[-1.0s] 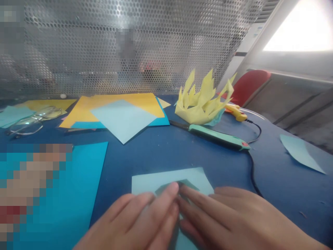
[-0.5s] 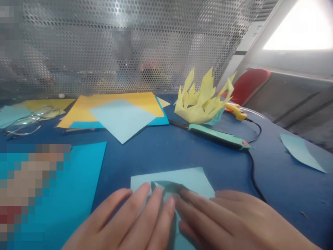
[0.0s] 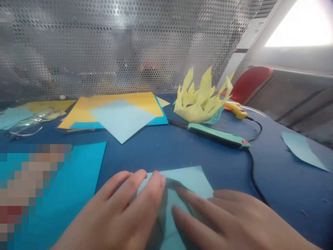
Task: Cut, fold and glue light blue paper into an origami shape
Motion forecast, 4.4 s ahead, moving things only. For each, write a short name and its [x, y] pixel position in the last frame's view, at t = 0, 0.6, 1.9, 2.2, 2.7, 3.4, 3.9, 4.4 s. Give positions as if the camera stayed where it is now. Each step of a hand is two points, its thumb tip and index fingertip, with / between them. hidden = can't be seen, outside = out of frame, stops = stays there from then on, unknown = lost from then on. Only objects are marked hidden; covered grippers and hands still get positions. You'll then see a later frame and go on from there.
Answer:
partly folded light blue paper: [171, 206] [170, 205] [177, 208] [181, 208] [178, 205] [174, 201] stops
left hand: [150, 205]/[164, 188] [145, 210]/[162, 196] unknown
right hand: [198, 206]/[178, 207] [197, 206]/[186, 215] [193, 211]/[183, 207] [194, 212]/[185, 209] unknown

